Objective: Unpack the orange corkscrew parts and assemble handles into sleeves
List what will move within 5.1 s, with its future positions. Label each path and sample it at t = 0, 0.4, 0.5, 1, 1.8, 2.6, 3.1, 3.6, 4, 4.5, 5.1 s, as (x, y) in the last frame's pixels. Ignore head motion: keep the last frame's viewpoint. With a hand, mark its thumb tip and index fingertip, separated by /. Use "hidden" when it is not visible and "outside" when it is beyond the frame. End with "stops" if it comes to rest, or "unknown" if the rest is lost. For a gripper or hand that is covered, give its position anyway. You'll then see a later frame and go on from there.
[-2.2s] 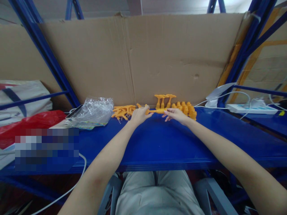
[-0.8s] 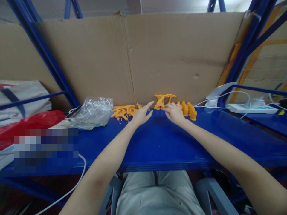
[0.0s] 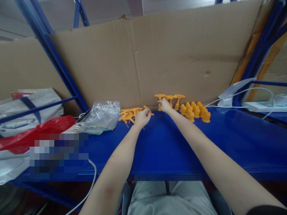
orange T-shaped corkscrew handle: hidden hidden hidden hidden (149, 114) (150, 115) (151, 117) (151, 116) (160, 121) stops
orange bell-shaped corkscrew sleeve: (191, 117) (191, 117) (191, 117) (191, 117) (191, 117) (188, 118) (187, 118) (186, 118) (178, 119) stops
left hand: (148, 113)/(150, 112) (149, 114)/(151, 113) (150, 114)/(151, 112) (150, 114)/(152, 112) (146, 119)/(150, 119) (148, 120)/(152, 118) (150, 121)/(154, 118) (151, 119)/(155, 119) (163, 122)/(162, 118) (147, 118)/(151, 116) (154, 121)/(160, 119)
right hand: (159, 104)/(156, 102) (161, 106)/(157, 103) (161, 106)/(157, 104) (162, 107)/(157, 105) (182, 115)/(177, 113) (188, 115)/(181, 113) (186, 116)/(179, 115) (185, 117)/(178, 116) (177, 119)/(173, 115) (176, 122)/(176, 120) (176, 123)/(177, 121)

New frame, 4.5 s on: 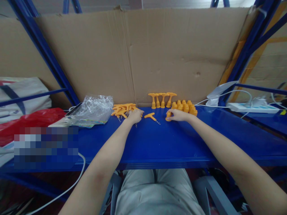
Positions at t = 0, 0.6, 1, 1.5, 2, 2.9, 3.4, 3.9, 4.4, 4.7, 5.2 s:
orange T-shaped corkscrew handle: (151, 116) (151, 116) (149, 119) (149, 116) (150, 116) (149, 112) stops
orange bell-shaped corkscrew sleeve: (169, 116) (169, 116) (169, 112) (167, 113) (167, 112) (162, 112) (161, 110) stops
left hand: (140, 114)/(144, 112) (146, 117)/(153, 116) (147, 121)/(147, 119) (147, 119)/(146, 117) (148, 118)/(148, 116) (151, 113)/(149, 110) stops
right hand: (167, 118)/(167, 117) (167, 119)/(168, 118) (170, 116)/(169, 114) (169, 115)/(166, 113) (168, 114)/(165, 113) (162, 115)/(160, 110) (162, 108)/(162, 109) (162, 106)/(165, 112) (162, 110)/(162, 108) (162, 106)/(165, 112) (163, 103)/(166, 114)

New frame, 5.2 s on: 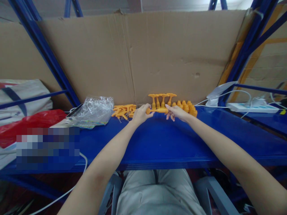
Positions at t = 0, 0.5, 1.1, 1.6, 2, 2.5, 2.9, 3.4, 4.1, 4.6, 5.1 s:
orange T-shaped corkscrew handle: (150, 110) (150, 111) (154, 98) (147, 97) (149, 97) (150, 97) (148, 97) (151, 97) (146, 97) stops
orange bell-shaped corkscrew sleeve: (162, 110) (160, 113) (155, 108) (148, 106) (149, 106) (149, 106) (148, 106) stops
left hand: (152, 112)/(150, 109) (152, 114)/(151, 110) (142, 108)/(143, 100) (135, 109)/(137, 103) (137, 109)/(139, 103) (138, 109)/(140, 103) (139, 109)/(141, 103) stops
right hand: (163, 103)/(166, 115) (159, 112)/(158, 112) (153, 105)/(150, 104) (149, 105)/(144, 103) (150, 106)/(146, 102) (150, 103)/(146, 100) (148, 102)/(144, 100) (149, 105)/(145, 101) (146, 102)/(142, 100) (148, 103)/(144, 101) (145, 102)/(143, 100)

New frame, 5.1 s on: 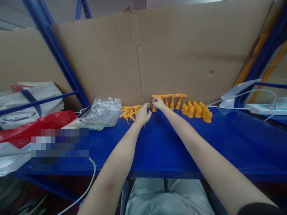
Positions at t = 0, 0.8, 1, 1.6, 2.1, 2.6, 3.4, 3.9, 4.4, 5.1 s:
orange bell-shaped corkscrew sleeve: hidden hidden hidden hidden hidden hidden (190, 113) (189, 113) (189, 114) (182, 114)
left hand: (148, 111)/(151, 105) (149, 111)/(151, 106) (149, 111)/(151, 105) (149, 111)/(151, 105) (149, 111)/(151, 105) (149, 111)/(151, 106) (147, 113)/(151, 112) (146, 118)/(150, 117) (150, 120)/(153, 117) (148, 122)/(153, 119)

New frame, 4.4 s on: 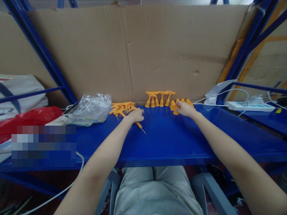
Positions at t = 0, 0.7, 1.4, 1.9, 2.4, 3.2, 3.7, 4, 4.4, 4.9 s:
orange T-shaped corkscrew handle: (138, 123) (141, 122) (144, 111) (149, 112) (148, 111) (150, 112) (150, 111) (150, 111) (150, 110) (149, 109)
orange bell-shaped corkscrew sleeve: (176, 110) (170, 110) (167, 110) (168, 109) (165, 109) (162, 111) stops
left hand: (140, 117)/(143, 113) (138, 118)/(143, 116) (142, 112)/(143, 110) (148, 113)/(148, 110) (147, 113)/(147, 109) (149, 113)/(149, 110) (150, 112)/(150, 112) (149, 112)/(150, 112) (149, 111)/(149, 109) (148, 111)/(149, 109)
right hand: (177, 108)/(175, 106) (172, 112)/(169, 106) (166, 112)/(166, 104) (167, 112)/(167, 109) (166, 111)/(164, 108) (163, 113)/(160, 110) (162, 111)/(158, 108) (162, 112)/(158, 109) (163, 112)/(160, 106) (164, 108)/(163, 110)

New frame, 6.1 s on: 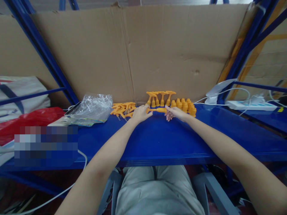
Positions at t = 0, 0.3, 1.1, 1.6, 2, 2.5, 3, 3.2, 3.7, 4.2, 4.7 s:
orange T-shaped corkscrew handle: (150, 110) (150, 109) (150, 109) (150, 109) (151, 109) (150, 109) (150, 109) (150, 109) (147, 112) (154, 111) (166, 107)
orange bell-shaped corkscrew sleeve: (162, 110) (161, 109) (161, 108) (162, 107) (163, 107) (162, 107) (162, 108) (162, 108) (159, 114) (160, 116) (169, 112)
left hand: (151, 112)/(149, 108) (151, 111)/(149, 108) (152, 110)/(149, 108) (152, 110)/(149, 108) (153, 110)/(151, 107) (153, 110)/(150, 108) (153, 111)/(151, 108) (153, 111)/(151, 108) (149, 114)/(148, 110) (144, 113)/(144, 108) (141, 114)/(142, 114)
right hand: (163, 105)/(165, 115) (163, 108)/(164, 108) (163, 108)/(164, 108) (162, 108)/(163, 105) (164, 102)/(164, 109) (162, 104)/(162, 109) (163, 103)/(162, 109) (163, 103)/(162, 110) (162, 116)/(159, 112) (161, 117)/(163, 117) (170, 111)/(172, 112)

